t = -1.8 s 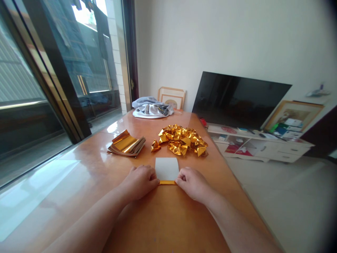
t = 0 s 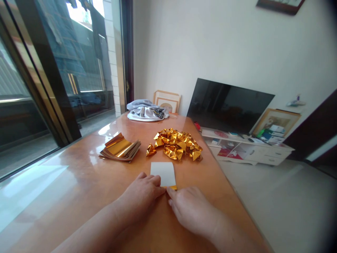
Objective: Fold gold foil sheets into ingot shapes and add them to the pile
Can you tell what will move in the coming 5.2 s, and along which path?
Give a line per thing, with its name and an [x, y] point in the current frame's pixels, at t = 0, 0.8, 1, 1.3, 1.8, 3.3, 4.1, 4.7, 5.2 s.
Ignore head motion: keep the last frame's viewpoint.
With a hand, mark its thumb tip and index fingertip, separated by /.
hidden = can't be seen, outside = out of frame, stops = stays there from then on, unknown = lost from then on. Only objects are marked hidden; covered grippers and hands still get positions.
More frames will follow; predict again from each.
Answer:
gold foil sheet with white back: [163, 174] [164, 174] [164, 174] [163, 176] [161, 177] [164, 170] [164, 172] [165, 172] [171, 167]
left hand: [159, 198]/[162, 199] [159, 197]/[165, 198] [159, 197]/[165, 198] [154, 194]/[153, 203] [143, 189]/[142, 199] [163, 184]/[163, 189] [164, 182]/[160, 189] [163, 183]/[161, 187] [157, 176]/[154, 182]
right hand: [172, 201]/[168, 197] [178, 197]/[174, 193] [176, 201]/[171, 190] [177, 203]/[172, 190] [177, 200]/[172, 192] [167, 185]/[167, 187] [178, 181]/[180, 185] [169, 185]/[170, 187] [175, 176]/[175, 181]

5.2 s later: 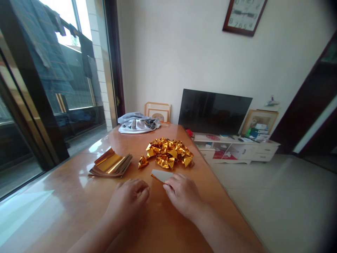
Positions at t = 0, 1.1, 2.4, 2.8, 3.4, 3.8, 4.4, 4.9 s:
gold foil sheet with white back: [162, 176] [157, 181] [156, 188] stops
left hand: [148, 188]/[146, 195] [149, 194]/[151, 196] [147, 200]/[149, 203] [145, 200]/[147, 201] [143, 202]/[147, 201] [142, 201]/[147, 200] [144, 200]/[154, 195] [157, 208]/[159, 212]
right hand: [167, 185]/[167, 190] [171, 181]/[170, 184] [166, 193]/[170, 200] [166, 193]/[169, 198] stops

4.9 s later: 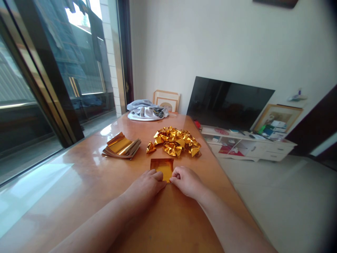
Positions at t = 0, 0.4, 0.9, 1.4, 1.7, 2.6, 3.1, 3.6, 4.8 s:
left hand: [163, 188]/[164, 193] [161, 190]/[164, 192] [161, 192]/[165, 190] [162, 192]/[163, 191] [165, 191]/[165, 190] [144, 194]/[147, 194] [155, 184]/[158, 183] [160, 191]/[158, 195] [157, 185]/[160, 188]
right hand: [172, 179]/[175, 180] [175, 178]/[177, 181] [170, 188]/[168, 182] [173, 196]/[172, 181] [174, 197]/[172, 181] [176, 199]/[172, 183] [175, 198]/[172, 183] [177, 185]/[179, 189] [174, 182]/[173, 184]

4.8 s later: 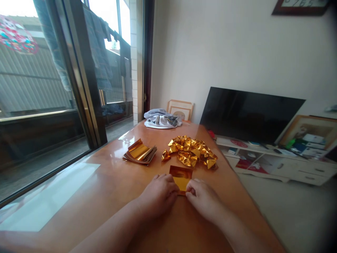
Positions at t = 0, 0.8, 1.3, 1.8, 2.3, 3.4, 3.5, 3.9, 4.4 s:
gold foil sheet with white back: [181, 180] [183, 171] [186, 179] [180, 180] stops
left hand: [175, 193]/[178, 197] [176, 177]/[173, 178] [177, 188]/[177, 192] [177, 194]/[179, 196] [169, 191]/[172, 195] [164, 188]/[166, 189] [164, 188]/[166, 188] [169, 187]/[174, 185] [174, 199]/[178, 198]
right hand: [191, 193]/[189, 195] [183, 184]/[182, 183] [204, 165]/[192, 165] [183, 201]/[185, 196] [186, 192]/[184, 197] [184, 190]/[186, 192] stops

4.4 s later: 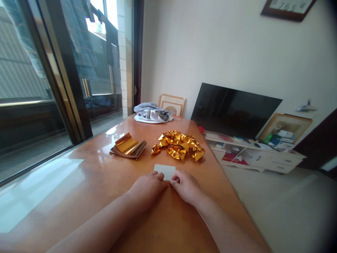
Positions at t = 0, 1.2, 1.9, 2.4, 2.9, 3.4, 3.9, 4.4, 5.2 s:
gold foil sheet with white back: [165, 174] [166, 175] [166, 176] [166, 178] [166, 177] [168, 177] [170, 175] [170, 174] [175, 174]
left hand: [161, 191]/[165, 190] [163, 193]/[166, 191] [170, 199]/[168, 189] [162, 200]/[160, 190] [158, 195]/[152, 192] [159, 190]/[165, 184] [163, 179]/[163, 182] unknown
right hand: [173, 182]/[174, 183] [172, 195]/[173, 183] [171, 196]/[172, 184] [172, 197]/[174, 183] [176, 194]/[175, 190] [177, 188]/[176, 184] [175, 189]/[177, 182] [176, 183]/[175, 175] [176, 175]/[175, 178]

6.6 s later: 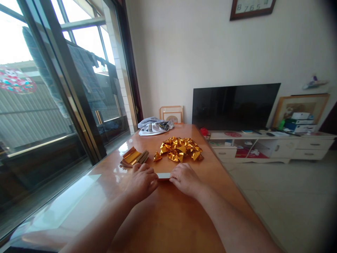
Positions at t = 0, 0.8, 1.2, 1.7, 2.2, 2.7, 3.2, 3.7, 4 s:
gold foil sheet with white back: [164, 176] [161, 174] [162, 175] [170, 184] [167, 189] [165, 190] [162, 190] stops
left hand: [157, 180]/[157, 184] [165, 174]/[161, 182] [164, 179]/[165, 177] [167, 179]/[168, 179] [159, 180]/[162, 178] [158, 180]/[162, 179] [158, 182]/[162, 180] [158, 181]/[163, 182] [153, 179]/[157, 177]
right hand: [170, 179]/[171, 181] [169, 178]/[170, 180] [165, 179]/[169, 180] [170, 170]/[172, 173] [177, 189]/[168, 179] [179, 190]/[173, 191] [175, 185]/[172, 186] stops

